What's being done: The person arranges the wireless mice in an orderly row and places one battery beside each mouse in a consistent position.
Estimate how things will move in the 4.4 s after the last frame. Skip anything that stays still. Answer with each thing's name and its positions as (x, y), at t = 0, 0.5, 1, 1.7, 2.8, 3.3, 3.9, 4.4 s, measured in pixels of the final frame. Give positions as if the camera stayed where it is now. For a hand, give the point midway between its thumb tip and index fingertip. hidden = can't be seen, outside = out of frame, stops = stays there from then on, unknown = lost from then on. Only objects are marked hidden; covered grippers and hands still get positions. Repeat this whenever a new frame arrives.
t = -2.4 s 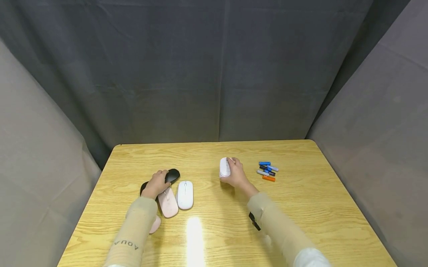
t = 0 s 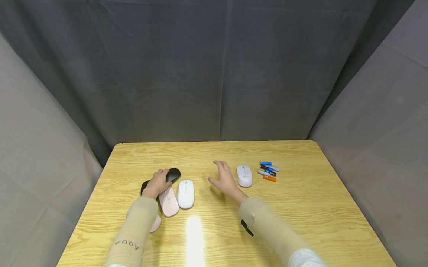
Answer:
flat white wireless mouse: (186, 194) (186, 194) (185, 193) (185, 192) (209, 170) (219, 173) (220, 175) hidden
right hand: (218, 169) (195, 183) (188, 190) (188, 190) (212, 169) (221, 171) (222, 172) unknown

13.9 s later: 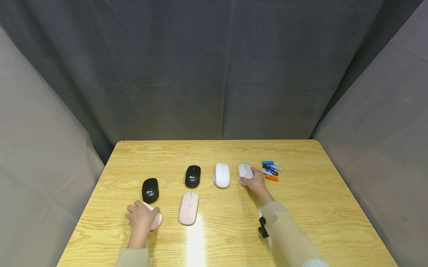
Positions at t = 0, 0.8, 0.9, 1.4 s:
pink wireless mouse: (149, 216) (164, 197) (173, 193) hidden
left hand: (155, 205) (172, 187) (181, 185) unknown

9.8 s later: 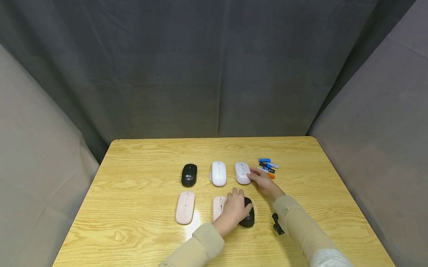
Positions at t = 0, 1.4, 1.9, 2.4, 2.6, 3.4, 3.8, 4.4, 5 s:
orange battery: (271, 176) (271, 176) (271, 176) (271, 176) (266, 175) (266, 177) (265, 173) (255, 168) (252, 171)
left hand: (251, 197) (190, 201) stops
right hand: (253, 170) (253, 170) (255, 168) (269, 171) (271, 173) (270, 176) (268, 172) (260, 168) (258, 172)

